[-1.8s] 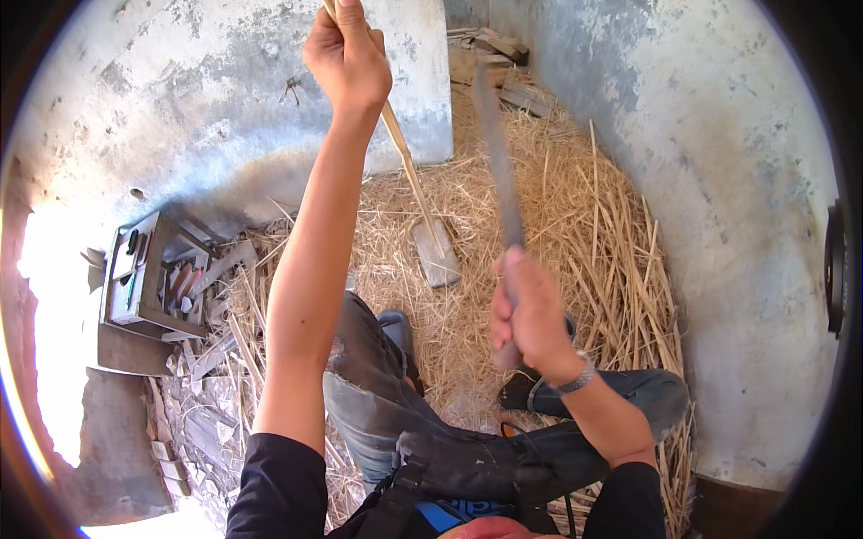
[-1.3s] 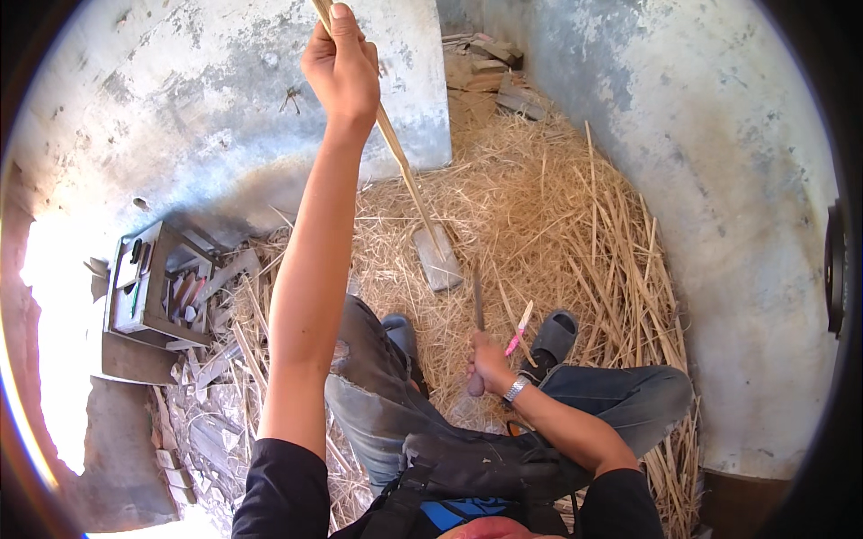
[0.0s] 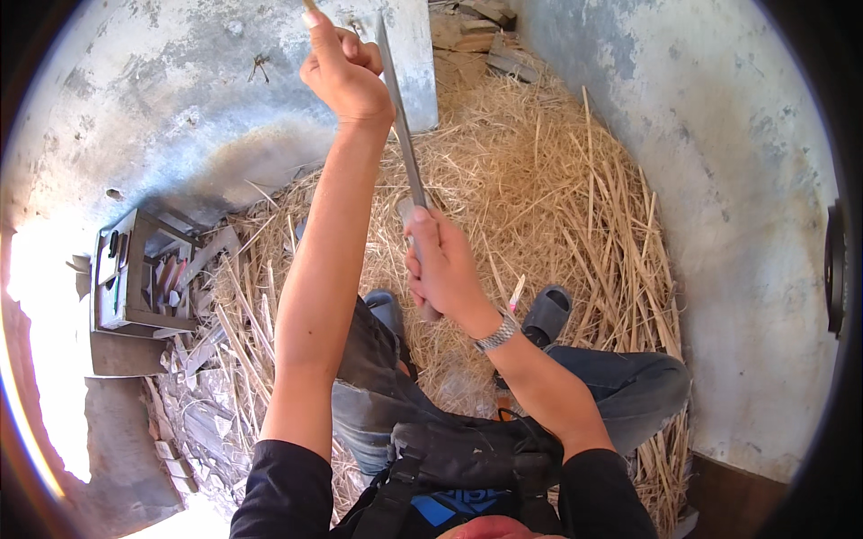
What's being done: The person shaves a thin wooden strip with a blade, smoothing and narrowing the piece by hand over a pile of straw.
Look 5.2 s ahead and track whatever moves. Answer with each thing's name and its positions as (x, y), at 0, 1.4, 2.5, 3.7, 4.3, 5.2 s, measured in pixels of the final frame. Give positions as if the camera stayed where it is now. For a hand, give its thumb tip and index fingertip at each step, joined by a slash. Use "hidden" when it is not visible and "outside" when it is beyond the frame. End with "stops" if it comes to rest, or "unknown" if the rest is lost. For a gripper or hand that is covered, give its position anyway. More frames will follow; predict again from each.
long thin bamboo strip: (313, 8) (308, 122) (309, 144) (337, 130) (336, 135) (347, 132)
long machete: (413, 175) (437, 265) (446, 283) (411, 217) (420, 247) (441, 271)
left hand: (299, 17)/(337, 57) (204, 75)/(248, 96) (213, 73)/(241, 101) (231, 52)/(277, 82) (230, 56)/(277, 92) (233, 58)/(281, 86)
right hand: (416, 216)/(411, 247) (435, 283)/(439, 287) (447, 304)/(447, 310) (431, 256)/(435, 271) (427, 280)/(431, 284) (439, 296)/(439, 310)

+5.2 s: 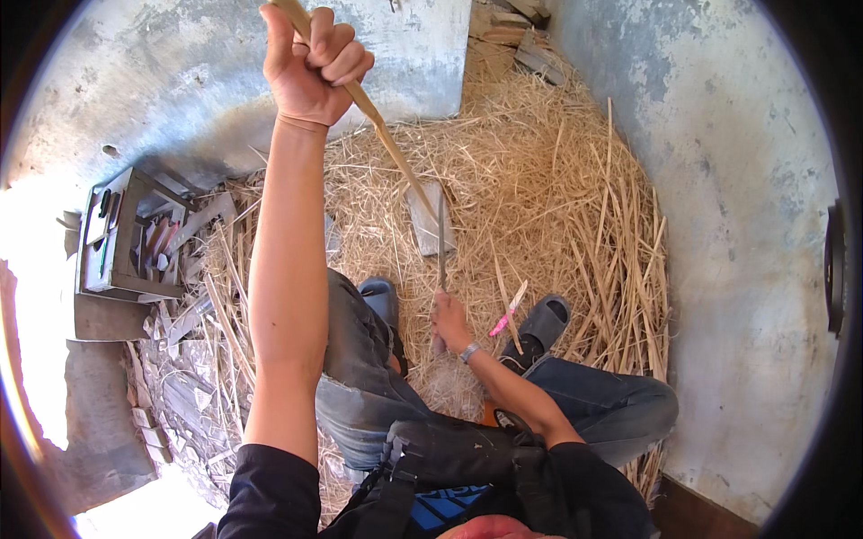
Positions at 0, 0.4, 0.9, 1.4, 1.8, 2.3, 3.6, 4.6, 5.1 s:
long thin bamboo strip: (376, 119) (389, 113) (363, 117) (309, 130) (315, 133) (317, 130) (316, 77) (269, 22) (390, 41)
long machete: (442, 267) (445, 265) (426, 264) (401, 240) (425, 267) (444, 265) (428, 227) (445, 210) (476, 145)
left hand: (254, 16)/(306, 55) (270, 1)/(331, 38) (248, 15)/(303, 41) (200, 59)/(240, 89) (204, 55)/(245, 89) (215, 46)/(248, 76) (244, 39)/(304, 84) unknown
right hand: (438, 293)/(436, 307) (441, 286)/(443, 294) (424, 289)/(421, 293) (399, 274)/(400, 278) (424, 282)/(426, 285) (438, 286)/(439, 295) (434, 245)/(428, 271) (456, 245)/(450, 272) (510, 200)/(467, 254)

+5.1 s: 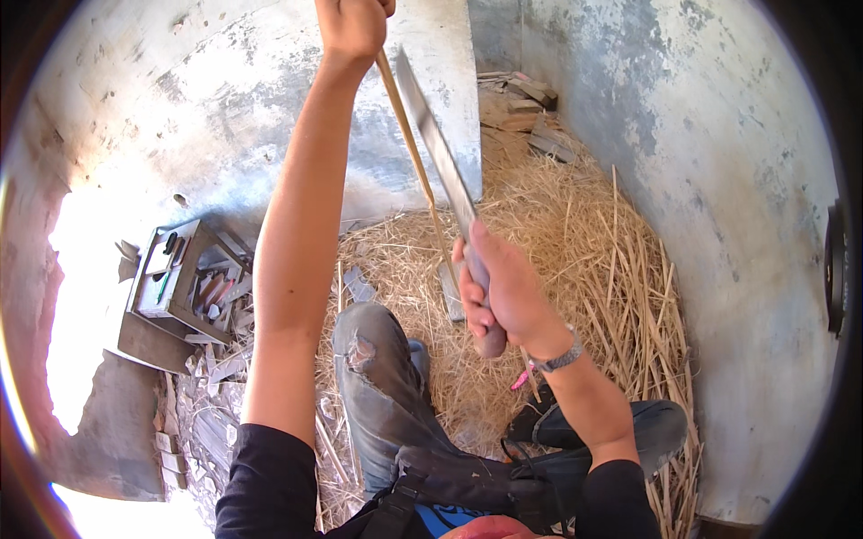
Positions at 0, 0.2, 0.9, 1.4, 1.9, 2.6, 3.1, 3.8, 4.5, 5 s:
long thin bamboo strip: (411, 146) (422, 150) (392, 146) (517, 234) (598, 232) (449, 163) (436, 148) (431, 167) (439, 110) (395, 123)
long machete: (458, 199) (451, 213) (497, 326) (636, 225) (674, 198) (602, 208) (540, 240) (509, 260) (516, 189) (478, 212)
left hand: outside outside outside (323, 263)/(350, 232) (504, 243)/(507, 238) (448, 109)/(452, 102) (445, 160)/(447, 155) (418, 108)/(423, 106) (433, 112)/(450, 147) (389, 124)/(413, 150)
right hand: (478, 228)/(460, 267) (462, 251)/(448, 286) (474, 325)/(473, 341) (556, 233)/(562, 230) (580, 258)/(594, 248) (529, 270)/(543, 264) (501, 280)/(505, 279) (478, 291)/(482, 303) (509, 262)/(483, 286) (478, 292)/(462, 317)

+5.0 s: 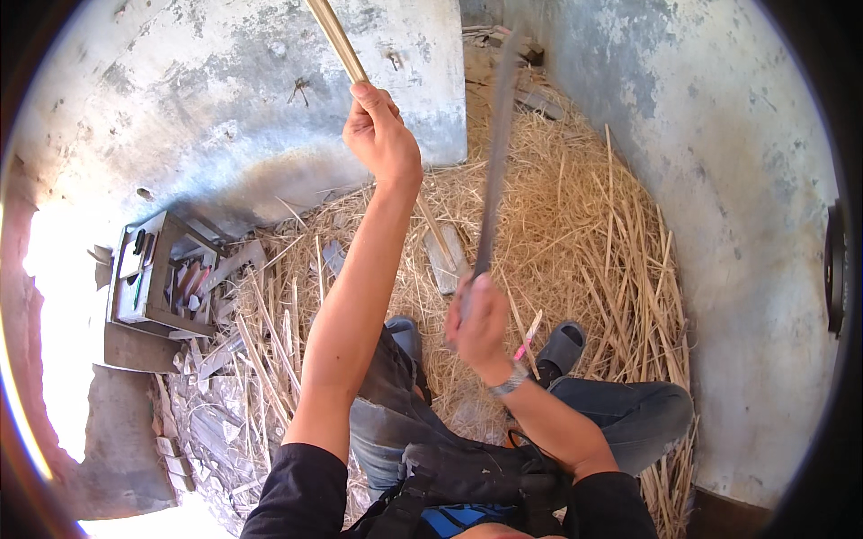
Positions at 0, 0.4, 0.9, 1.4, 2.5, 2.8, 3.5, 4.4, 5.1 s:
long thin bamboo strip: (361, 84) (361, 83) (307, 130) (333, 239) (416, 243) (465, 209) (497, 262) (489, 256) (477, 279)
long machete: (491, 216) (435, 253) (533, 278) (591, 294) stops
small pink-handled knife: (529, 338) (529, 338) (529, 338) (529, 338) (603, 232) (652, 156) (625, 189) (516, 262) (529, 267)
left hand: (354, 85)/(386, 116) (353, 89)/(387, 117) (282, 115)/(323, 121) (180, 264)/(208, 246) (256, 311)/(264, 313) (318, 311)/(342, 288) (484, 283)/(493, 265) (484, 270)/(480, 292) (468, 287)/(489, 261)
right hand: (473, 280)/(455, 307) (441, 287)/(435, 317) (481, 332)/(484, 347) (542, 325)/(550, 324) (578, 195)/(589, 185) (600, 135)/(596, 128) (574, 189)/(567, 184) (510, 273)/(533, 280) (522, 267)/(539, 282)

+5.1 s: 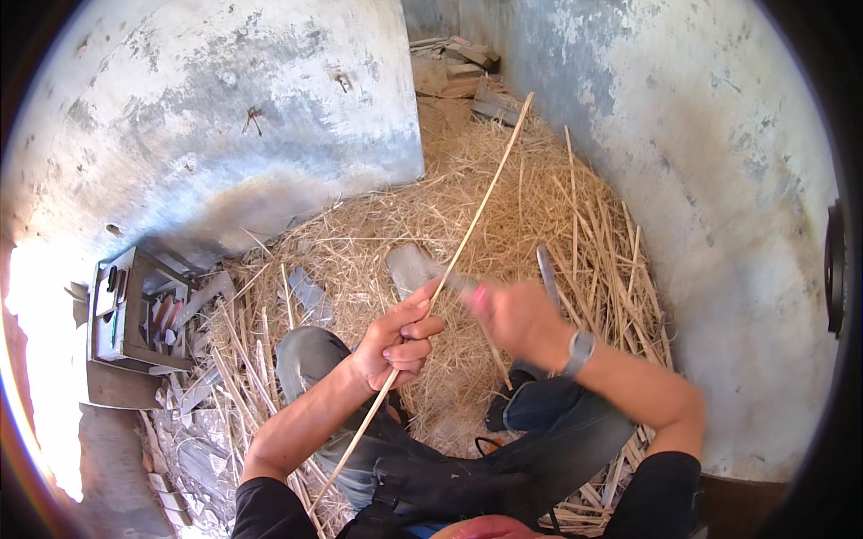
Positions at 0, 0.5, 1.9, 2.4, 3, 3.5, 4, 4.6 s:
long thin bamboo strip: (431, 302) (437, 311) (445, 312) (449, 332) (485, 320) (443, 309) (440, 312) (441, 340)
small pink-handled knife: (472, 291) (526, 212) (469, 322) (558, 264) (655, 189) (482, 284) (466, 328) (612, 178)
left hand: (422, 311)/(443, 282) (425, 322)/(447, 292) (414, 352)/(431, 319) (406, 369)/(434, 339) (425, 361)/(453, 334) (432, 325)/(453, 293) (428, 332)/(446, 298) (424, 353)/(448, 321)
right hand: (475, 286)/(497, 299) (516, 238)/(532, 261) (486, 309)/(509, 310) (643, 185)/(624, 205) (628, 190)/(607, 185) (487, 298)/(508, 310) (469, 318)/(499, 325) (608, 187)/(615, 223)

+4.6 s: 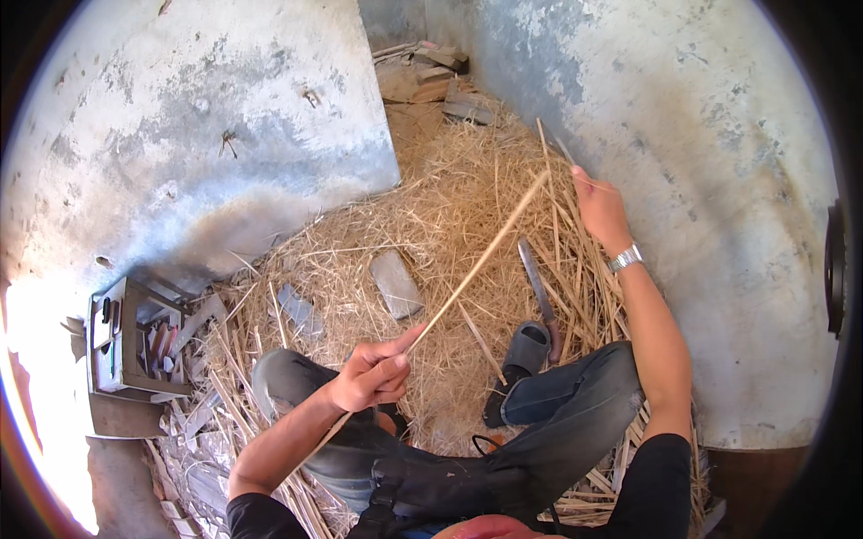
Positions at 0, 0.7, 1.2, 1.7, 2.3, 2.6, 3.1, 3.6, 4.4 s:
long thin bamboo strip: (415, 342) (419, 336) (417, 345) (404, 322) (409, 308) (426, 322) (426, 321) (420, 300) (416, 300)
small pink-handled knife: (572, 163) (570, 191) (537, 179) (471, 210) (419, 287) (509, 190) (529, 167) (456, 243) (425, 272)
left hand: (400, 357)/(421, 323) (403, 356)/(426, 323) (405, 361)/(428, 327) (399, 344)/(419, 308) (414, 320)/(424, 282) (429, 337)/(430, 295) (405, 363)/(418, 328) (410, 341)/(421, 304) (416, 329)/(423, 291)
right hand: (569, 173)/(581, 207) (551, 182)/(538, 193) (540, 198)/(544, 220) (481, 232)/(492, 247) (436, 284)/(451, 286) (484, 207)/(491, 227) (534, 180)/(534, 200) (473, 241)/(483, 263) (449, 265)/(464, 279)

